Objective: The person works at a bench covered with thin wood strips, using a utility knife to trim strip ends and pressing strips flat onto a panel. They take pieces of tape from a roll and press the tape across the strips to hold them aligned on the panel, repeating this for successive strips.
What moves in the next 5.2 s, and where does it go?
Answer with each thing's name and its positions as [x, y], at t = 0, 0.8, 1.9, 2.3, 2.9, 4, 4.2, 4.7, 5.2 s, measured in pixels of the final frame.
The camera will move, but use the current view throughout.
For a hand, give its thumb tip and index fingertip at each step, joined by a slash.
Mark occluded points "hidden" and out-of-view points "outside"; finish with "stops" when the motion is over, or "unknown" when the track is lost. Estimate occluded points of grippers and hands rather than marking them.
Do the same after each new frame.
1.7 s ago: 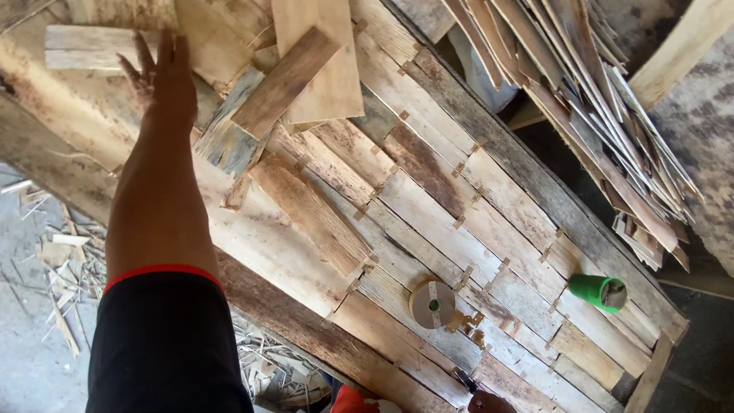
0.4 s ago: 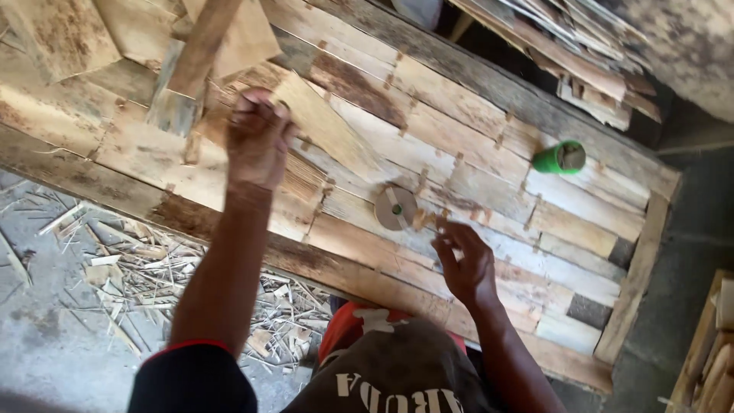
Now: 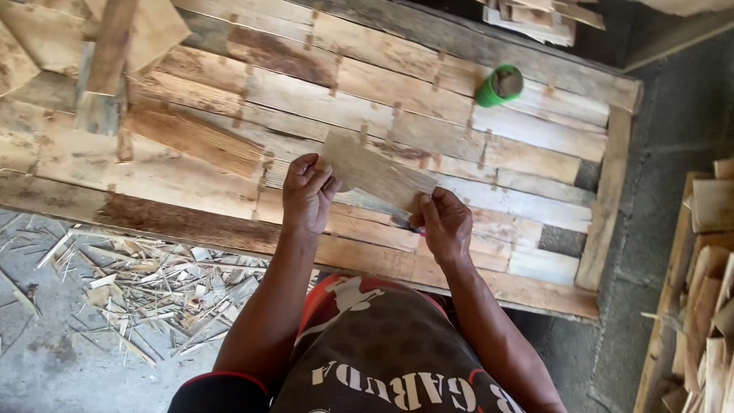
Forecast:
pale wood veneer strip: [376, 174] [367, 189] [439, 210] [511, 241] [562, 255] [552, 231] [548, 232] [558, 234] [547, 237]
red utility knife: [417, 225] [422, 222] [488, 215] [544, 261] [583, 287] [568, 259] [568, 255] [582, 261] [572, 255]
left hand: [326, 166]/[315, 155] [369, 194]/[367, 193] [423, 224]/[421, 208] [478, 254]/[476, 236] [519, 247]/[521, 228] [499, 234]/[512, 225] [500, 236]/[512, 226] [491, 232]/[507, 225] [494, 234]/[509, 228]
right hand: [424, 196]/[419, 196] [423, 225]/[424, 220] [468, 207]/[479, 200] [533, 243]/[532, 246] [583, 264]/[583, 265] [566, 240]/[571, 242] [560, 240]/[566, 245] [578, 244]/[580, 244] [563, 245]/[567, 249]

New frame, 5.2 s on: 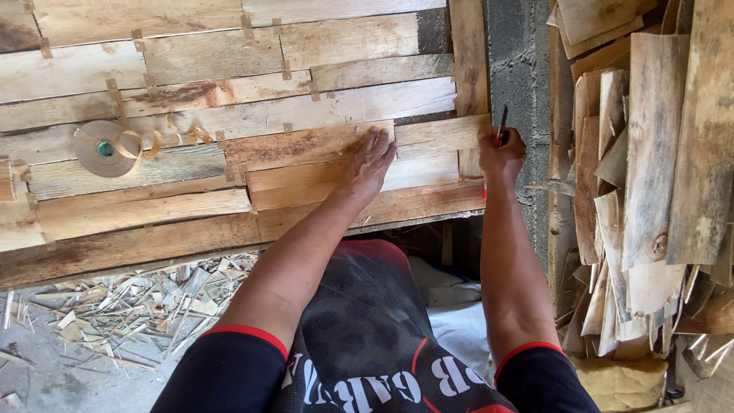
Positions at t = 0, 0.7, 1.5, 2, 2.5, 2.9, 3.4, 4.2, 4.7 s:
red utility knife: [498, 141] [493, 138] [481, 131] [470, 128] [479, 124] [469, 126] [469, 143] [465, 147] [464, 146]
left hand: [373, 159]/[396, 142] [377, 164]/[396, 148] [377, 167]/[407, 147] [411, 161]/[434, 141] [417, 164]/[441, 141] [421, 165]/[441, 141] [415, 167]/[445, 142] stops
right hand: [483, 132]/[491, 135] [475, 136]/[492, 134] [467, 131]/[478, 134] [451, 134]/[473, 127] [481, 129]/[483, 115] [486, 124]/[487, 130] [479, 150]/[481, 143] [467, 152]/[472, 145] [473, 154]/[469, 149]

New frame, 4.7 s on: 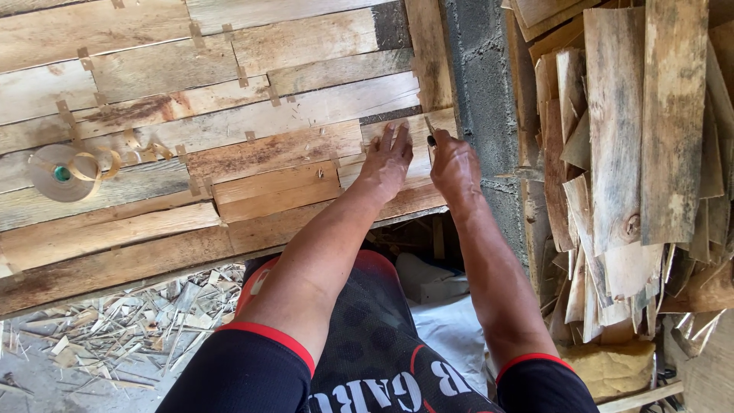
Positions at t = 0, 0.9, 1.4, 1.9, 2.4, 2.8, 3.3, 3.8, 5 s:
pale wood veneer strip: [409, 132] [409, 133] [409, 132] [405, 135] [365, 136] [264, 148] [262, 144] [270, 142] [261, 140]
red utility knife: [432, 140] [434, 156] [438, 172] [440, 212] [421, 207] [312, 170] [273, 155] [273, 151] [267, 147]
left hand: [381, 166]/[412, 140] [380, 168]/[413, 139] [386, 166]/[412, 139] [405, 147]/[403, 146] [349, 149]/[359, 135] [253, 150]/[269, 131] [267, 152]/[268, 134] [275, 151]/[278, 134] [267, 144]/[266, 122]
right hand: [442, 147]/[437, 142] [448, 165]/[441, 158] [443, 177]/[442, 169] [436, 219]/[443, 201] [416, 205]/[431, 185] [314, 184]/[316, 155] [280, 170]/[276, 142] [281, 166]/[280, 142] [279, 160]/[274, 145]

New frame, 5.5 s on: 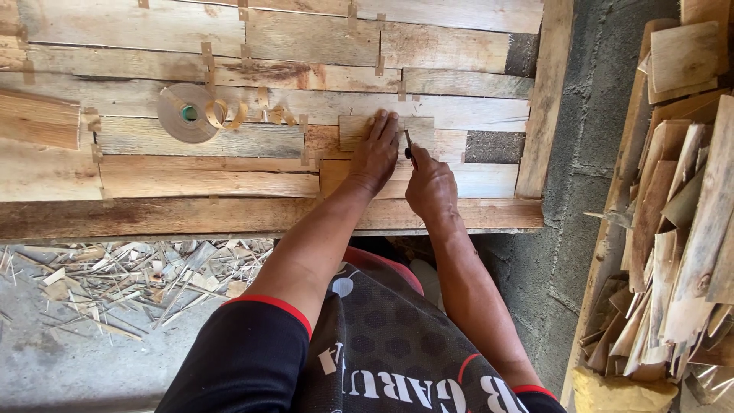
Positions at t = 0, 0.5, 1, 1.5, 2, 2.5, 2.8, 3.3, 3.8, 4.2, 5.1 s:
red utility knife: [409, 151] [410, 157] [407, 166] [414, 162] [409, 146] [406, 142] [407, 138] [408, 160] [408, 170] [411, 148] [410, 133]
right hand: [416, 165]/[414, 148] [418, 171]/[415, 153] [414, 183]/[413, 161] [421, 176]/[422, 154] [412, 160]/[418, 138] [415, 159]/[416, 138] [418, 151]/[413, 138] [419, 176]/[412, 161] [416, 194]/[413, 170] [416, 162]/[418, 140] [424, 148]/[415, 134]

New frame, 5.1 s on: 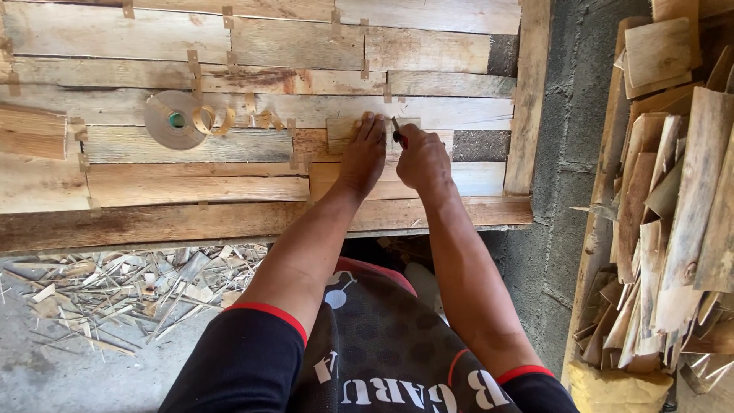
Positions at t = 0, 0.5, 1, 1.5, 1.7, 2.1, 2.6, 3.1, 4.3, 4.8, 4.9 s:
pale wood veneer strip: [374, 135] [374, 136] [374, 138] [375, 142] [380, 145] [389, 171] [385, 180] [366, 197] [384, 188] [434, 217] [447, 217]
red utility knife: [398, 137] [398, 167] [399, 180] [401, 199] [400, 192] [438, 208] stops
left hand: [379, 143]/[383, 121] [381, 142]/[383, 127] [379, 145]/[383, 128] [374, 143]/[382, 131] [376, 147]/[389, 123] [412, 180]/[399, 133] [362, 150]/[356, 158] [341, 187]/[338, 178] [357, 165]/[363, 161] [447, 187]/[442, 166] [465, 185]/[453, 156]
right hand: [411, 149]/[402, 135] [408, 180]/[400, 165] [406, 192]/[403, 174] [415, 209]/[415, 200] [419, 193]/[428, 184] [437, 162]/[429, 159] [435, 170]/[419, 160] [398, 191]/[399, 178] [412, 190]/[419, 162] [437, 210]/[439, 199] [452, 210]/[453, 196]

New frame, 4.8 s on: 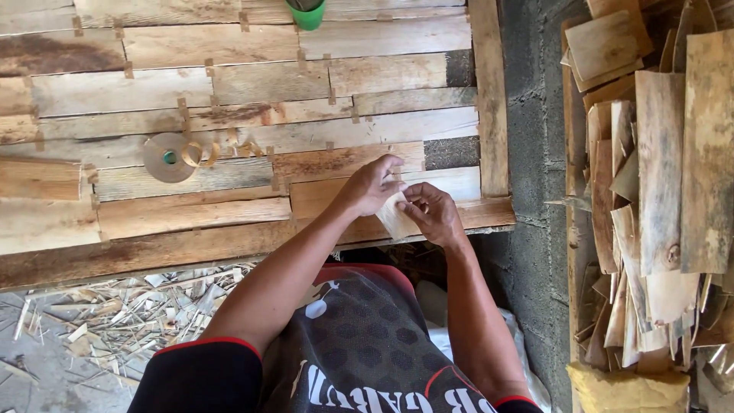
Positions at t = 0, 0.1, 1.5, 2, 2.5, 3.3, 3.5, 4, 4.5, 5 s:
pale wood veneer strip: [397, 213] [408, 212] [451, 148] [450, 148] [463, 138] [451, 150] stops
left hand: [404, 182]/[400, 164] [420, 179]/[409, 153] [407, 174]/[422, 155] [407, 175]/[422, 156] [405, 176]/[423, 156] stops
right hand: [399, 207]/[401, 195] [410, 204]/[412, 191] [451, 159]/[492, 141] [453, 164]/[483, 146] [477, 148]/[504, 135] [453, 132]/[444, 136] [451, 133]/[443, 136] [450, 136]/[447, 133] [444, 158]/[465, 136] [440, 168]/[465, 142]

